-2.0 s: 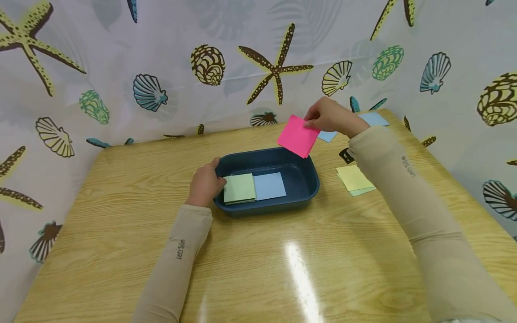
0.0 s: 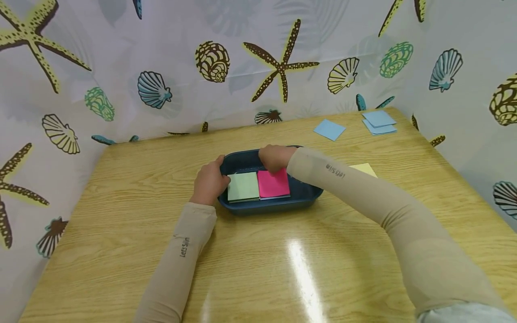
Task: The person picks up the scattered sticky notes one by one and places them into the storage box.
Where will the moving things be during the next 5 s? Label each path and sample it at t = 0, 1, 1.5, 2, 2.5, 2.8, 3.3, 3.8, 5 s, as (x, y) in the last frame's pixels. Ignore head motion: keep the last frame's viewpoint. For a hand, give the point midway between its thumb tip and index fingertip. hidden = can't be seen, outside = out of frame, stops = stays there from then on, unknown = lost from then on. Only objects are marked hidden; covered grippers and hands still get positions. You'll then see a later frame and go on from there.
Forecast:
yellow sticky note: (364, 169) (364, 169) (364, 169) (364, 169) (364, 169) (369, 179) (366, 178) (363, 173) (303, 150)
right hand: (271, 169) (269, 183) (267, 181) (285, 139) (337, 150) (347, 170) (349, 171) (349, 158) (295, 136)

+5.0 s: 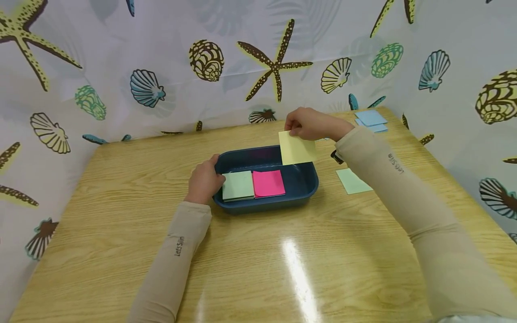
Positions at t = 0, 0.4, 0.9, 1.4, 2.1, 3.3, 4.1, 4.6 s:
yellow sticky note: (297, 147) (279, 167) (272, 175) (269, 180) (268, 184) stops
right hand: (289, 135) (271, 155) (268, 164) (264, 168) (259, 175) (294, 134) (351, 172) (352, 174)

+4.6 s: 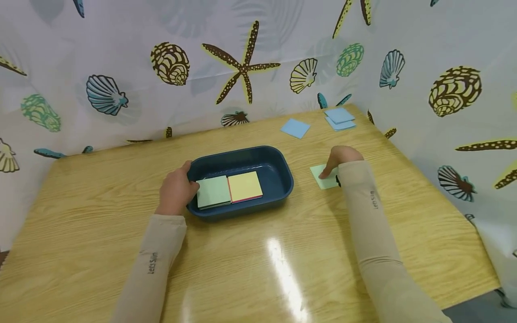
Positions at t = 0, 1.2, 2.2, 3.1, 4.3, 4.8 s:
light green sticky note: (326, 177) (314, 152) (242, 179) (242, 186) stops
right hand: (325, 171) (312, 136) (243, 168) (236, 175) (250, 134) (293, 117)

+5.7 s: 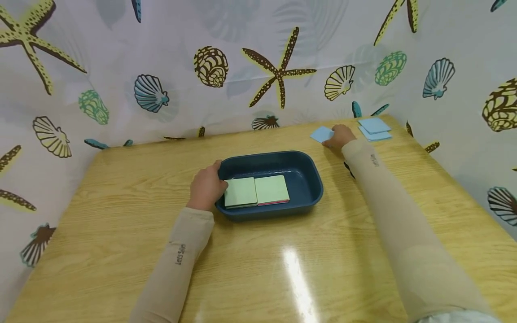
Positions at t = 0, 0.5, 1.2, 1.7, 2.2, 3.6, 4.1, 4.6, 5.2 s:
light blue sticky note: (324, 135) (327, 138) (327, 135) (319, 124) (288, 142) (271, 188) stops
right hand: (326, 137) (329, 144) (331, 133) (321, 117) (288, 133) (267, 172) stops

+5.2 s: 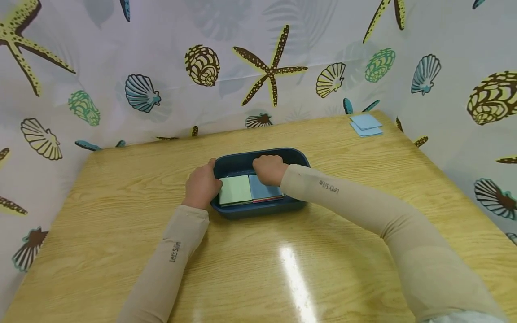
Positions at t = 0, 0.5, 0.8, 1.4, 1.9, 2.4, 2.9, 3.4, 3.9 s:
light blue sticky note: (366, 121) (366, 121) (366, 121) (366, 121) (356, 119) (355, 121) (353, 127) (354, 133) (350, 122)
light blue sticky note: (368, 131) (368, 131) (368, 131) (368, 131) (368, 131) (368, 131) (351, 137) (352, 144) (352, 142)
right hand: (261, 171) (271, 136) (312, 114) (357, 118) (358, 127) (358, 132) (354, 136) (357, 134) (354, 118)

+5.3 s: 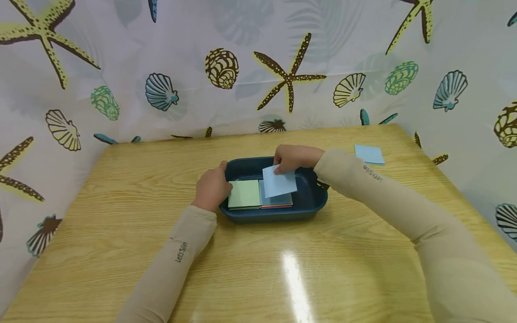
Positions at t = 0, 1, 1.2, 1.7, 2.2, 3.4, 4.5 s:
light blue sticky note: (279, 180) (275, 190) stops
right hand: (276, 172) (273, 181) (272, 180) (271, 180) (272, 181) (359, 140) (363, 151)

